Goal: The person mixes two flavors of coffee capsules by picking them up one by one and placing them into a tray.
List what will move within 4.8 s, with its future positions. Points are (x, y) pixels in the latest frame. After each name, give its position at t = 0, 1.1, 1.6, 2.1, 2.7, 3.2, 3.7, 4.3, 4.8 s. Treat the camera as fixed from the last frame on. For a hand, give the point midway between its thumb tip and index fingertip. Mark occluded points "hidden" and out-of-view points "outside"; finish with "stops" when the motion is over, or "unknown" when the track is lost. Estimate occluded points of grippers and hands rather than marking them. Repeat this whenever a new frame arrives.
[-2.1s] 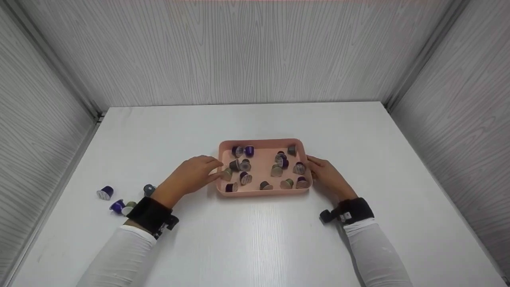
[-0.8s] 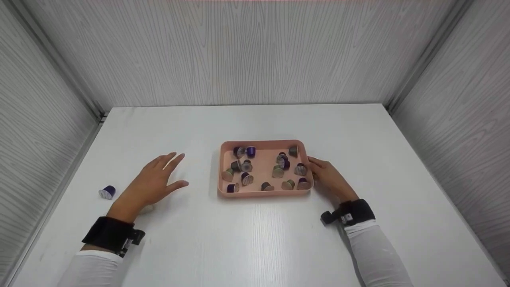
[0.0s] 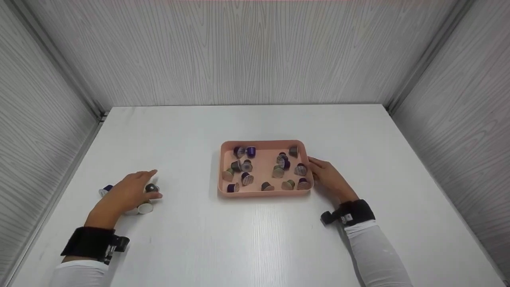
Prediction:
dark gray coffee capsule: (151, 189) (157, 181) (171, 171) (193, 163) (223, 155) (244, 151) (258, 150) (263, 158) (263, 157)
left hand: (157, 179) (155, 179) (170, 168) (192, 159) (223, 153) (245, 147) (256, 149) (261, 155) (260, 151)

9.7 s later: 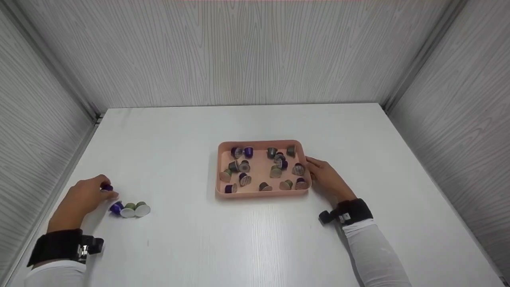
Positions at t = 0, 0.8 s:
purple coffee capsule: (107, 188) (122, 170)
left hand: (111, 187) (125, 168)

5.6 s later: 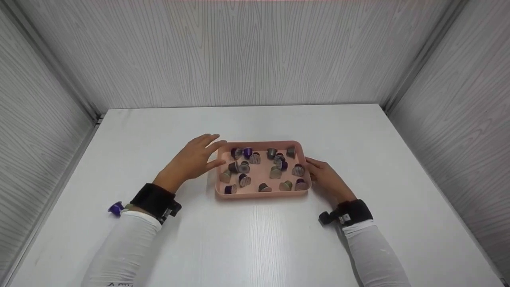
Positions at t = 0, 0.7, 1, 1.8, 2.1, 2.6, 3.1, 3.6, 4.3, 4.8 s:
green coffee capsule: hidden hidden (128, 211) (128, 211) (128, 211) (127, 207) (130, 198) (141, 188) (166, 170) (192, 158)
left hand: (222, 148) (182, 161) (166, 167) (134, 189) (129, 199) (126, 203) (130, 195) (140, 183) (165, 167) (190, 155)

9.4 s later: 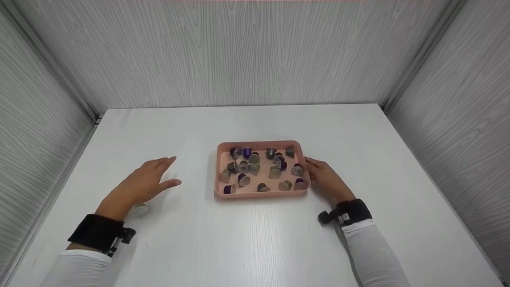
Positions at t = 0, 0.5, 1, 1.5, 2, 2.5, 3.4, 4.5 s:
green coffee capsule: (140, 210) (140, 210) (140, 210) (138, 204) (141, 200) (153, 189) (197, 166) hidden
left hand: (174, 166) (151, 185) (150, 196) (143, 201) (145, 201) (156, 188) (199, 164) (249, 162)

